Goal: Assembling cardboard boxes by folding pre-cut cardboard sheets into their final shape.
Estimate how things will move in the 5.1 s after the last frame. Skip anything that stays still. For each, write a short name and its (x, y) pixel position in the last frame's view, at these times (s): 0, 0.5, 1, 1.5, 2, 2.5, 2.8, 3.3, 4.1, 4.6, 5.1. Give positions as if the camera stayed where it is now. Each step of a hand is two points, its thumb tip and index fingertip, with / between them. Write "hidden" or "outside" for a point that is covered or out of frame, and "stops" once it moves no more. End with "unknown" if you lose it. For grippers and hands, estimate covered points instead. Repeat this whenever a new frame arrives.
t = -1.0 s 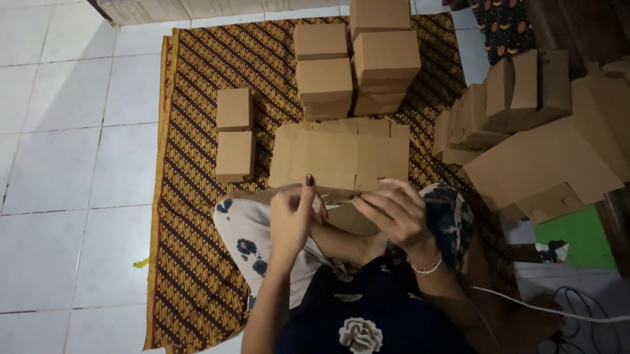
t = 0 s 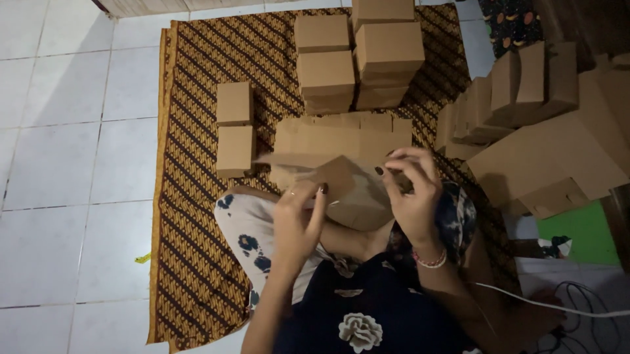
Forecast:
pre-cut brown cardboard box sheet: (330, 179) (318, 167) (323, 167) (322, 167) (321, 160) (323, 161) (323, 159) (338, 178) (353, 170) (320, 173) (324, 174)
left hand: (325, 190)/(328, 189) (347, 195)/(338, 172) (346, 202)/(342, 175) (346, 199)/(342, 174) (343, 192)/(336, 167) (356, 197)/(345, 167) (356, 198)/(346, 166) (349, 195)/(354, 180) (344, 201)/(339, 200) (364, 215)/(351, 214) (365, 222)/(348, 204)
right hand: (381, 163)/(384, 168) (369, 174)/(376, 176) (371, 176)/(376, 176) (369, 175)/(371, 175) (359, 180)/(358, 178) (356, 177)/(360, 181) (353, 178)/(357, 177) (402, 157)/(401, 160) (421, 160)/(426, 154) (364, 218)/(373, 184) (360, 209)/(358, 207)

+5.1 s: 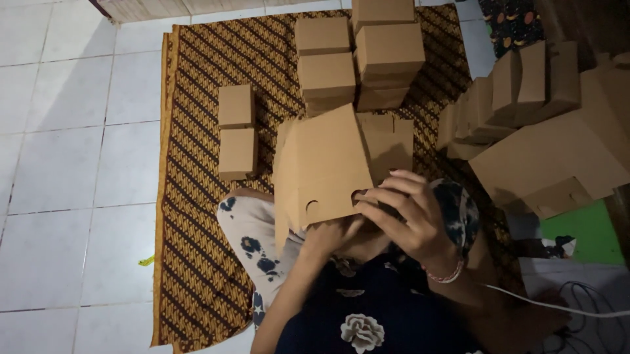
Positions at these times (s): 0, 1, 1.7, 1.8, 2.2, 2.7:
left hand: (366, 221)/(349, 203) (365, 182)/(370, 198) (360, 169)/(358, 190) (356, 174)/(358, 169) (353, 175)/(341, 159) (358, 160)/(351, 183)
right hand: (360, 207)/(358, 205) (378, 164)/(373, 162) (371, 164)/(375, 167) stops

